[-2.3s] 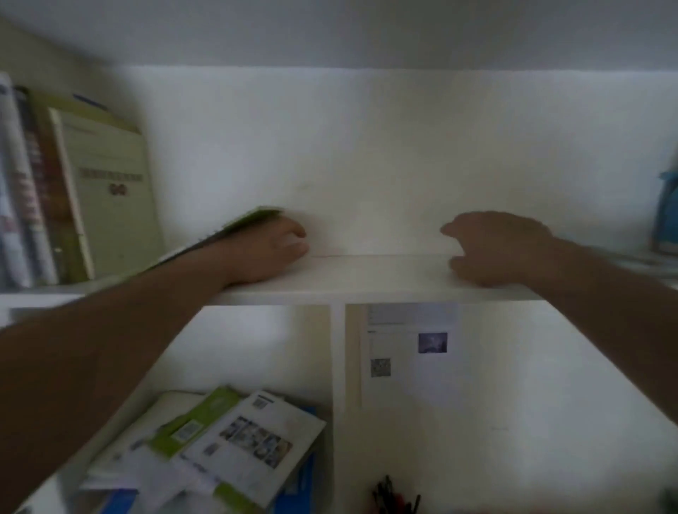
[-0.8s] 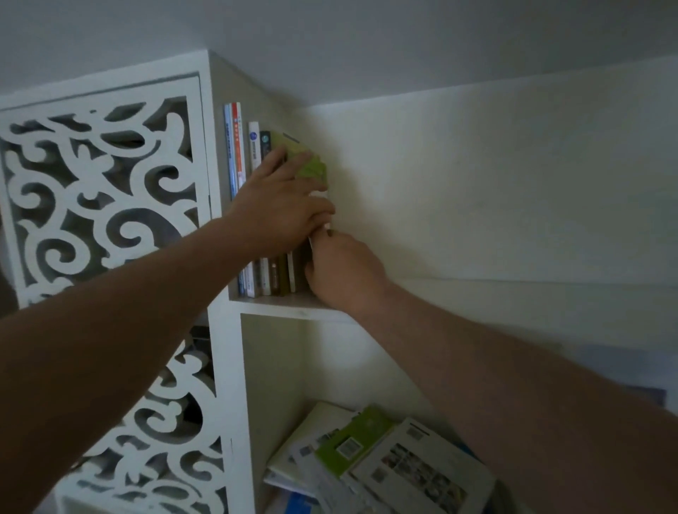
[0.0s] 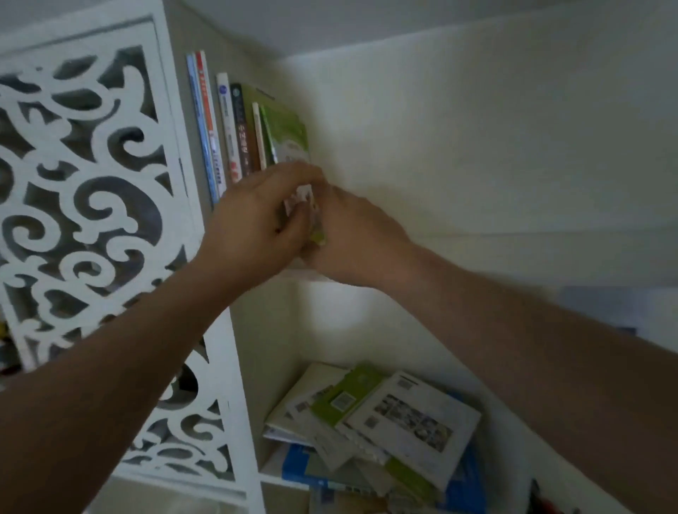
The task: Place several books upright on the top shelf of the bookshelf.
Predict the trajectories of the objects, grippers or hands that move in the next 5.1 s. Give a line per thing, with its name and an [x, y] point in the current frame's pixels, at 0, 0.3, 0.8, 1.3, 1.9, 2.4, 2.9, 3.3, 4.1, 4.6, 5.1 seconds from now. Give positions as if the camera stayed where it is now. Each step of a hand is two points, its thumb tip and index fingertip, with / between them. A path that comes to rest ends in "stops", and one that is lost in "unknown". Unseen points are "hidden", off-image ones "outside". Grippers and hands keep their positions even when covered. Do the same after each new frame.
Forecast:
small gray illustrated picture book: [413, 426] [413, 426] [421, 444] [409, 436] [378, 398] [531, 414] outside outside hidden hidden hidden
green idiom story book: [355, 408] [355, 408] [355, 408] [355, 408] [355, 408] [355, 408] hidden hidden [362, 425] [377, 424] [372, 411]
left hand: [304, 203]/[318, 178] [437, 417]/[450, 397] [414, 493]/[454, 460] [401, 451]/[427, 444] [322, 413]/[351, 394] [563, 316]/[565, 307] outside outside [349, 471]/[339, 439] [357, 454]/[365, 421] [331, 402]/[341, 381]
right hand: [295, 237]/[307, 177] [454, 422]/[439, 387] outside/[472, 477] [455, 503]/[448, 429] [416, 434]/[421, 390] [570, 409]/[589, 393] outside outside [457, 502]/[425, 458] [373, 441]/[360, 414] [381, 431]/[369, 386]

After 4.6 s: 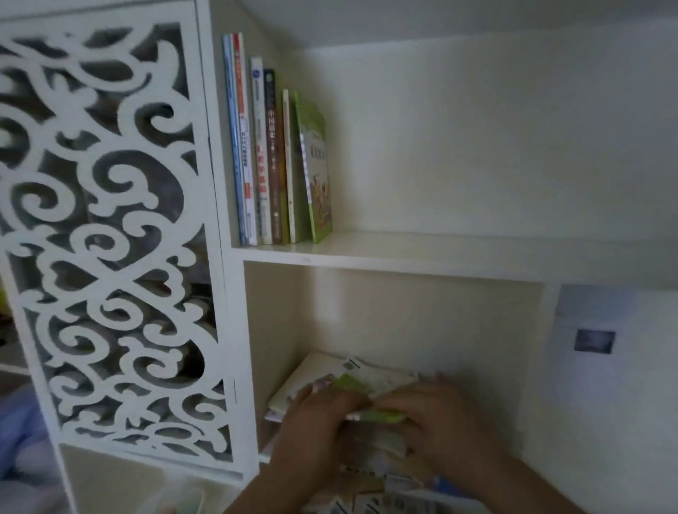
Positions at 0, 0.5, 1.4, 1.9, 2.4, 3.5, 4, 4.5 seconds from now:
green idiom story book: [371, 408] [367, 395] [325, 160] [327, 169] [327, 169] [327, 169] [327, 169] [405, 248]
small purple picture book: [336, 394] [336, 394] [336, 394] [336, 394] [344, 396] outside outside hidden
left hand: [360, 430]/[367, 401] [344, 377]/[351, 360] [311, 210]/[315, 173] [303, 295]/[302, 271] [340, 409]/[351, 409] outside outside [494, 257]/[487, 218]
right hand: [377, 417]/[366, 392] [388, 406]/[379, 364] [301, 183]/[298, 143] [329, 254]/[313, 233] [398, 418]/[389, 387] outside outside outside

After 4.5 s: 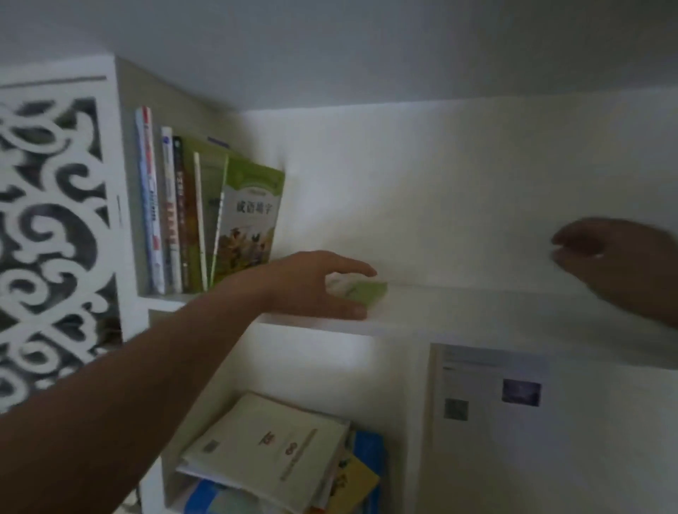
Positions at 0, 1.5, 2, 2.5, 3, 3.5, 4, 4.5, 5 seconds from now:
green idiom puzzle book: [247, 223] [238, 229] [244, 227] [224, 216] [220, 226] [220, 226] [220, 226] [223, 223] [306, 220]
green idiom story book: [350, 289] [262, 228] [261, 224] [238, 215] [225, 226] [225, 226] [225, 226] [227, 221] [309, 214]
large cream book with red title: [270, 450] [270, 450] [270, 450] [270, 450] [258, 436] [270, 444] [242, 410] outside [142, 198]
thin cream book: [208, 220] [217, 230] [226, 227] [209, 216] [210, 225] [210, 225] [210, 225] [213, 223] [286, 221]
left hand: [369, 314]/[377, 274] [220, 211]/[232, 163] [216, 249]/[226, 205] [221, 429]/[225, 419] [278, 471]/[294, 446] [222, 370]/[256, 395] [165, 447]/[228, 398] outside [124, 223]/[107, 199]
right hand: [541, 241]/[547, 247] [209, 275]/[225, 201] [228, 273]/[245, 212] [215, 269]/[237, 219] [331, 448]/[325, 440] [285, 448]/[294, 427] [267, 442]/[284, 401] [172, 225]/[200, 182] [279, 227]/[291, 186]

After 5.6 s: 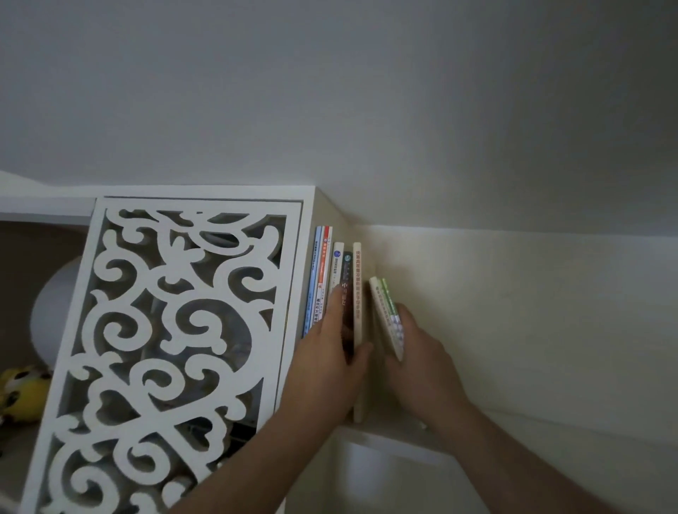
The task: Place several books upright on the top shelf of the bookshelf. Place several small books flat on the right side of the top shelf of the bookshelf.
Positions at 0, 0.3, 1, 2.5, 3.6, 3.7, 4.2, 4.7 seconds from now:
green idiom puzzle book: [394, 334] [409, 337] hidden [372, 297] [385, 345] stops
green idiom story book: [399, 332] [415, 333] [397, 320] [377, 291] [395, 346] stops
large cream book with red title: [358, 329] [371, 306] [230, 284] [342, 315] [342, 340] stops
thin cream book: [387, 329] [401, 334] [392, 329] hidden [366, 320] stops
olive book with brown spine: [347, 297] [347, 297] [380, 331] [365, 308] [370, 340] stops
left hand: [369, 334]/[347, 282] [379, 330]/[370, 320] [177, 290]/[164, 291] [347, 350]/[341, 290] outside outside outside outside
right hand: [380, 344]/[388, 299] [381, 335]/[394, 296] [364, 359]/[373, 309] [364, 339]/[388, 285] outside outside outside outside

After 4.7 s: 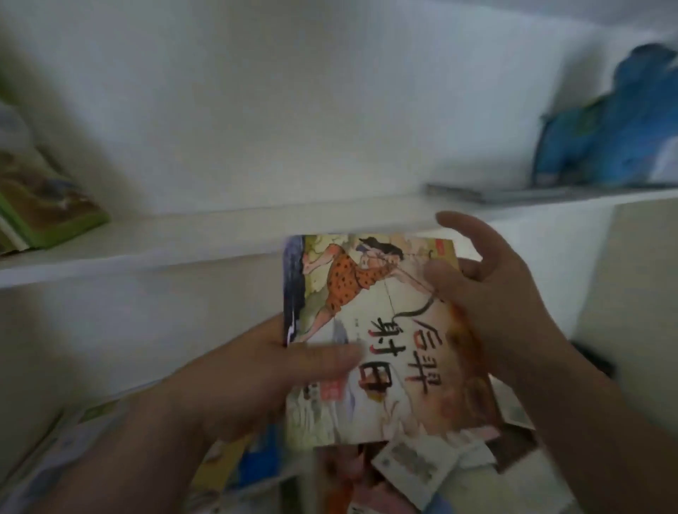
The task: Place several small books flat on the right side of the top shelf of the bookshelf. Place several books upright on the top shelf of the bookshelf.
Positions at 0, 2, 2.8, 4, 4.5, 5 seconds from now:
green idiom story book: [37, 180] [37, 180] [37, 180] [37, 180] outside outside
small picture book with archer: [381, 339] [448, 186] stops
orange magazine: [79, 440] [79, 440] [146, 358] hidden hidden hidden
thin cream book: [3, 140] [3, 140] [3, 140] [3, 140] outside hidden
left hand: [376, 364]/[386, 328] [437, 294]/[448, 284] [41, 378]/[68, 395] unknown
right hand: [427, 263]/[437, 220] [489, 231]/[467, 227] [212, 376]/[233, 352] unknown

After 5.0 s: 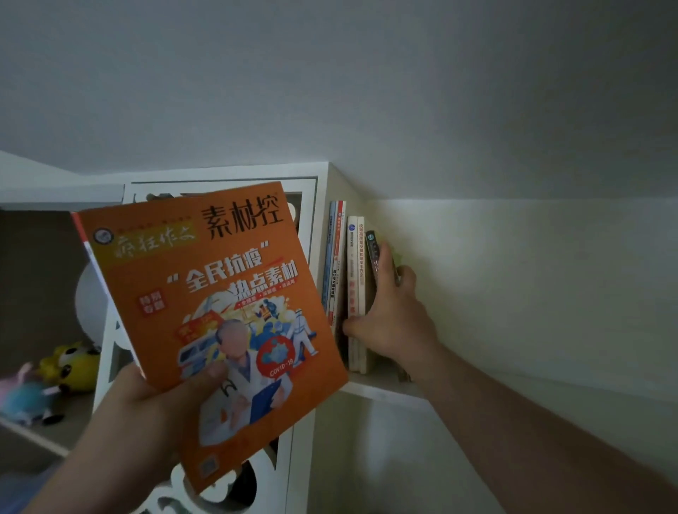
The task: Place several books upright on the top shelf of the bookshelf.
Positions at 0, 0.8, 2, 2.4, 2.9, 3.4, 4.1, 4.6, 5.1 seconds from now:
green idiom story book: [397, 265] hidden [413, 298] stops
large cream book with red title: [362, 291] [447, 292] [379, 287] stops
orange magazine: [217, 329] [375, 263] [347, 290] stops
yellow sunflower book: outside outside outside outside outside [434, 504] [456, 347] [418, 295] [417, 298]
olive book with brown spine: [375, 265] [454, 259] [398, 324] stops
white textbook with red spine lettering: [353, 288] [433, 287] [367, 286] stops
left hand: [242, 357]/[228, 319] [376, 287]/[356, 231] [375, 469]/[384, 457] outside outside [412, 511]/[418, 484] [444, 375]/[444, 350] [440, 372]/[437, 366] [436, 387]/[433, 386]
right hand: [339, 323]/[385, 238] [431, 320]/[464, 246] [432, 463]/[418, 426] outside outside outside/[521, 501] [495, 388]/[538, 341] [415, 313]/[412, 289] [422, 349]/[417, 325]

